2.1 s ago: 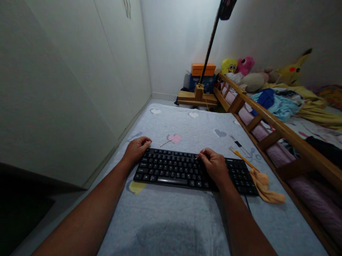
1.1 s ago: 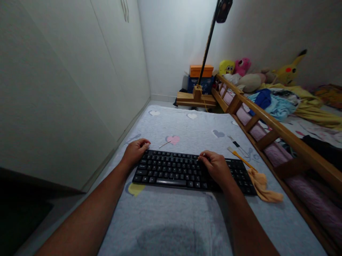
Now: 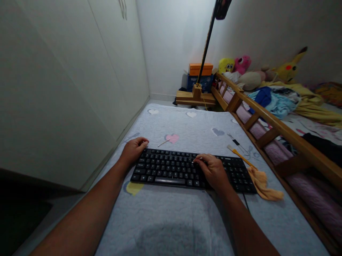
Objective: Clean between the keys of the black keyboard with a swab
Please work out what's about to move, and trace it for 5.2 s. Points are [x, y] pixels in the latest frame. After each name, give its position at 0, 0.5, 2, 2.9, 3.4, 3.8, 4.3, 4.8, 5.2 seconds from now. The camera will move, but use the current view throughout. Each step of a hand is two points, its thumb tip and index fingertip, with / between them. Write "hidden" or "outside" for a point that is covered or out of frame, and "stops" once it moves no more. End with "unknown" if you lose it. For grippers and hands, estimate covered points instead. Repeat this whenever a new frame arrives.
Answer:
cotton swab: [197, 160] [202, 160] [200, 156] [204, 156] stops
right hand: [198, 160]/[195, 163] [202, 159]/[200, 163] [201, 155]/[199, 158] [205, 155]/[204, 158] [204, 156]/[203, 158] [206, 157]/[205, 161] stops

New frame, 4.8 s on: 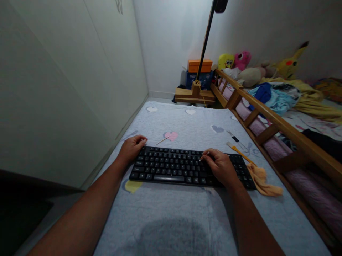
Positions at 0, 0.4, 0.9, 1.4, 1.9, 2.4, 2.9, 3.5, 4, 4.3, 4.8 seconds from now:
cotton swab: [204, 157] [204, 155] [204, 154] [208, 154] [210, 154] [214, 155] [215, 158] [209, 158] [209, 158] [215, 159] [214, 159]
right hand: [205, 156]/[203, 160] [206, 155]/[204, 158] [205, 153]/[204, 156] [209, 152]/[208, 156] [211, 153]/[209, 156] [215, 154]/[213, 157] [215, 159]/[213, 162] [209, 158]/[208, 161] [210, 158]/[208, 161] [216, 158]/[214, 161] [216, 158]/[214, 161]

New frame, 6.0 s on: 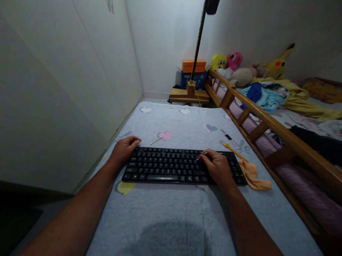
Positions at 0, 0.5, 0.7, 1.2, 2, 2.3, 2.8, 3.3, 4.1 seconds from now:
cotton swab: [201, 156] [207, 156] [208, 156] [206, 156] [200, 157] [199, 156] [198, 156] [195, 157] [199, 157]
right hand: [202, 155]/[200, 160] [207, 154]/[206, 160] [207, 155]/[207, 160] [207, 155]/[206, 159] [200, 156]/[199, 159] [199, 156]/[197, 159] [198, 156]/[197, 158] [195, 156]/[193, 159] [200, 156]/[199, 159]

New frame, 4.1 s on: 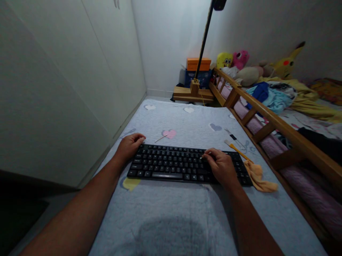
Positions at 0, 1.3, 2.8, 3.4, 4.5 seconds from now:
cotton swab: [205, 156] [203, 160] [201, 160] [204, 162] [209, 163]
right hand: [205, 155]/[204, 158] [202, 158]/[201, 163] [202, 158]/[200, 162] [205, 160]/[202, 163] [208, 162]/[206, 166]

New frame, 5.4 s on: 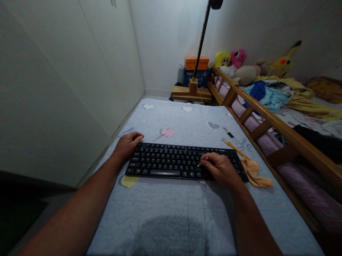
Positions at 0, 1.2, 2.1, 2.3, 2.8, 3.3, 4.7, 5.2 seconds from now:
cotton swab: [203, 162] [200, 160] [198, 155] [199, 156] [198, 153] [196, 154] [196, 158] [199, 157]
right hand: [203, 161]/[200, 165] [201, 160]/[197, 163] [199, 155]/[196, 156] [199, 155]/[196, 157] [198, 153]/[195, 156] [196, 153]/[192, 155] [196, 157]/[194, 159] [199, 156]/[197, 159]

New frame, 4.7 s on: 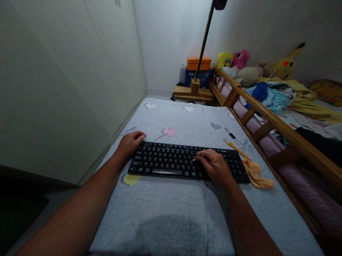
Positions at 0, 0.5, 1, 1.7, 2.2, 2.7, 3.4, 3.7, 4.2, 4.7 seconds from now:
cotton swab: [198, 158] [202, 157] [201, 155] [198, 154] [196, 154] [196, 155] [193, 153] [191, 154] stops
right hand: [199, 157]/[196, 159] [202, 156]/[199, 159] [201, 153]/[198, 156] [198, 154]/[195, 156] [197, 154]/[193, 156] [196, 154]/[193, 157] [192, 153]/[189, 155] [191, 153]/[188, 156] stops

